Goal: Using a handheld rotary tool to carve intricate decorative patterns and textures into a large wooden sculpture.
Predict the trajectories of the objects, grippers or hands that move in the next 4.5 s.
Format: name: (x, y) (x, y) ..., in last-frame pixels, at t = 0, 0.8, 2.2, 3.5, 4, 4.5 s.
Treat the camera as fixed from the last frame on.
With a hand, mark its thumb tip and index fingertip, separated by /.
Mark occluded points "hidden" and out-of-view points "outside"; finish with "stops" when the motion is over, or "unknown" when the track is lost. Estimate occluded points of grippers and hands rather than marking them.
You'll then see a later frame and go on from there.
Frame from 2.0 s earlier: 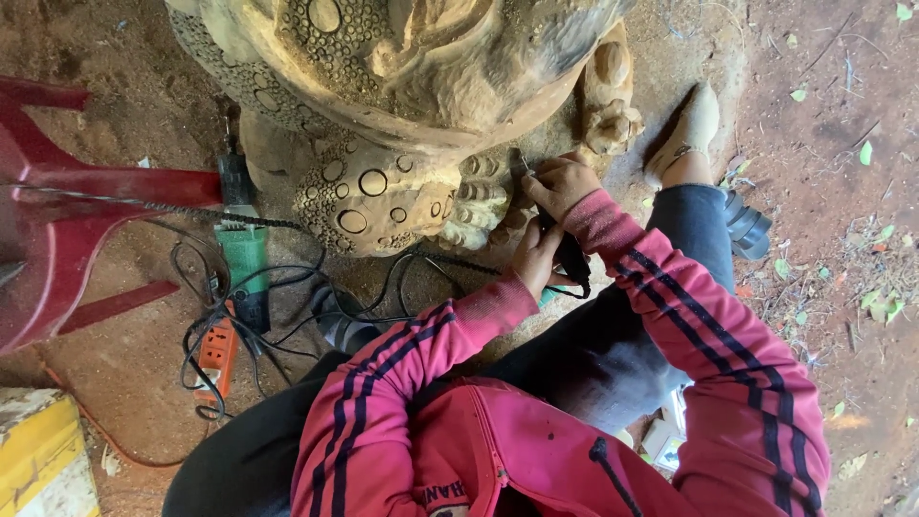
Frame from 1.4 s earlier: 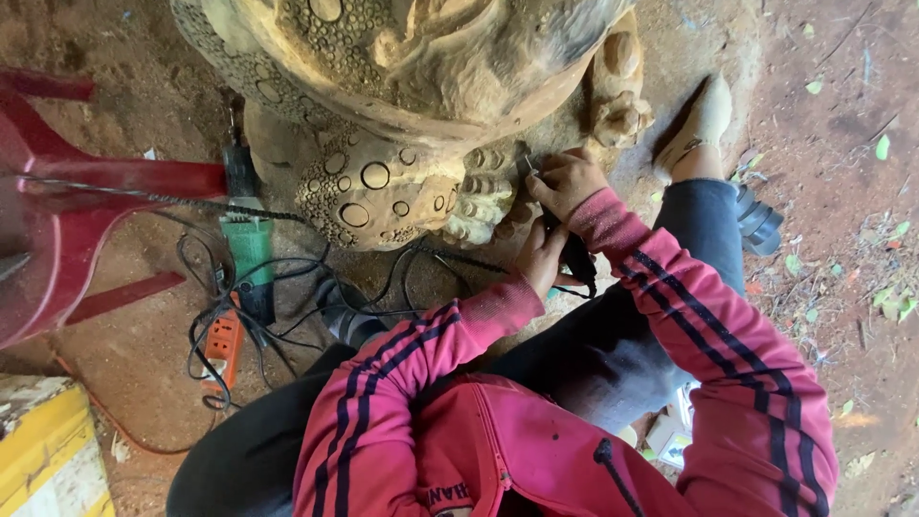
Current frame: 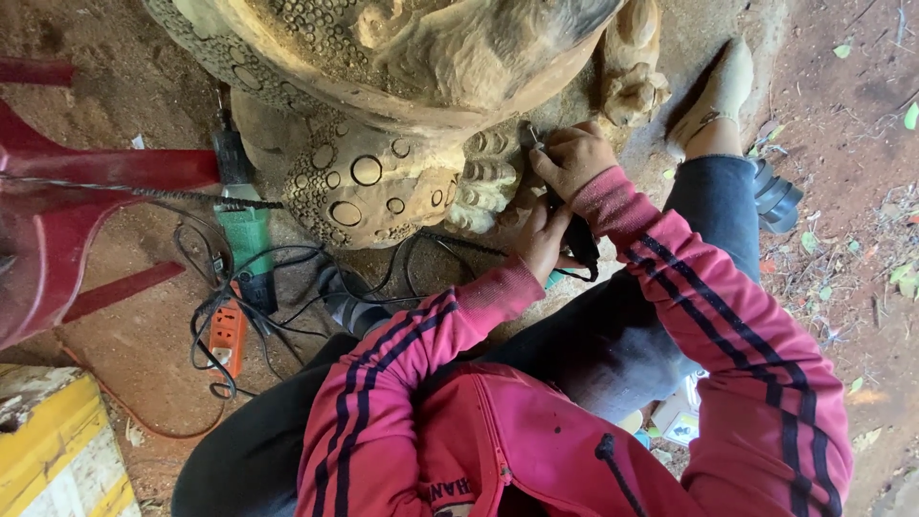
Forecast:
black handheld rotary carving tool: (566, 211) (561, 213) (466, 285) (468, 251) (471, 249) (477, 249)
left hand: (568, 203)/(565, 199) (579, 209)/(570, 202) (471, 311)/(447, 289) (477, 276)/(461, 244) (478, 272)/(461, 239) (486, 268)/(467, 237)
right hand: (531, 147)/(556, 167) (533, 155)/(549, 171) (470, 260)/(475, 272) (483, 215)/(472, 230) (493, 213)/(477, 227) (499, 206)/(481, 221)

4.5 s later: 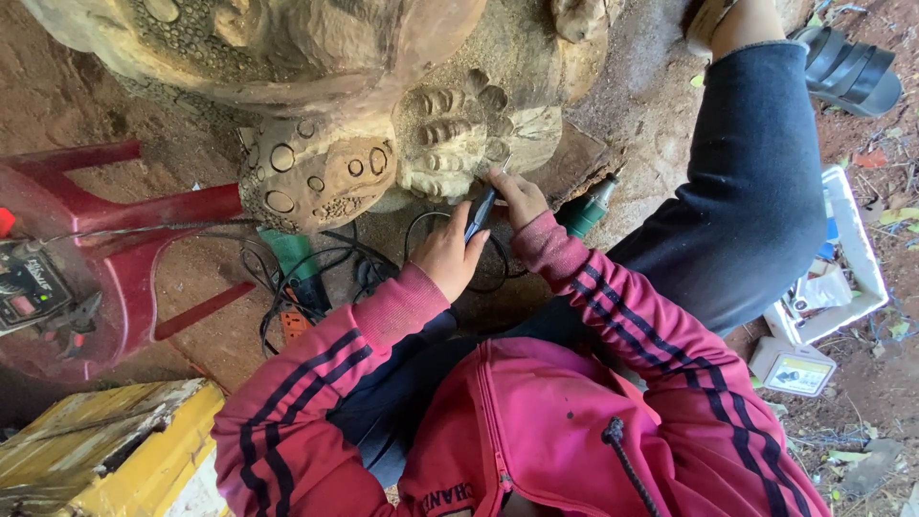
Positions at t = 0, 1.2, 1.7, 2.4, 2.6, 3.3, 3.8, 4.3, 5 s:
black handheld rotary carving tool: (480, 214) (492, 210) (492, 212) (441, 279) (441, 278) (450, 254) (461, 244) (456, 242) (452, 242)
left hand: (486, 231)/(470, 205) (499, 234)/(484, 194) (498, 238)/(484, 195) (436, 313)/(429, 274) (436, 309)/(428, 272) (454, 276)/(441, 246) (467, 263)/(455, 233) (460, 264)/(451, 234) (459, 261)/(448, 236)
right hand: (491, 167)/(483, 186) (501, 165)/(488, 184) (506, 169)/(492, 186) (449, 246)/(451, 262) (450, 247)/(454, 260) (442, 221)/(455, 220) (450, 217)/(454, 219) (447, 215)/(448, 218) (438, 212)/(442, 219)

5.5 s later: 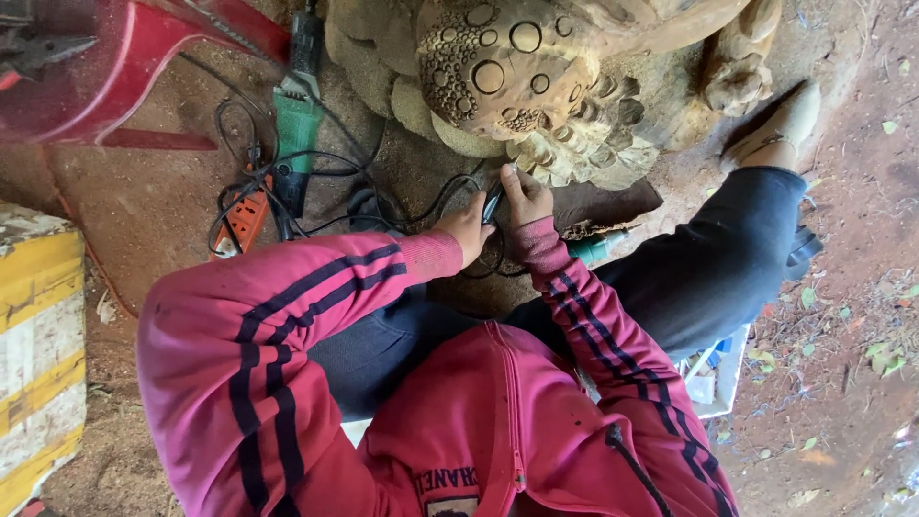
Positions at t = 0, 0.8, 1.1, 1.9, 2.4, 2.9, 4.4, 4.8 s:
black handheld rotary carving tool: (492, 204) (490, 203) (488, 204) (479, 180) (476, 178) (474, 193) (495, 183) (497, 185)
left hand: (490, 225)/(481, 200) (488, 227)/(479, 202) (488, 227)/(477, 201) (481, 203)/(469, 177) (482, 206)/(466, 174) (479, 212)/(465, 185) (503, 203)/(485, 191) (524, 209)/(500, 191)
right hand: (503, 167)/(492, 177) (502, 167)/(491, 177) (500, 165)/(489, 173) (496, 143)/(487, 151) (489, 139)/(484, 146) (489, 154)/(479, 163) (519, 144)/(490, 163) (512, 143)/(488, 161)

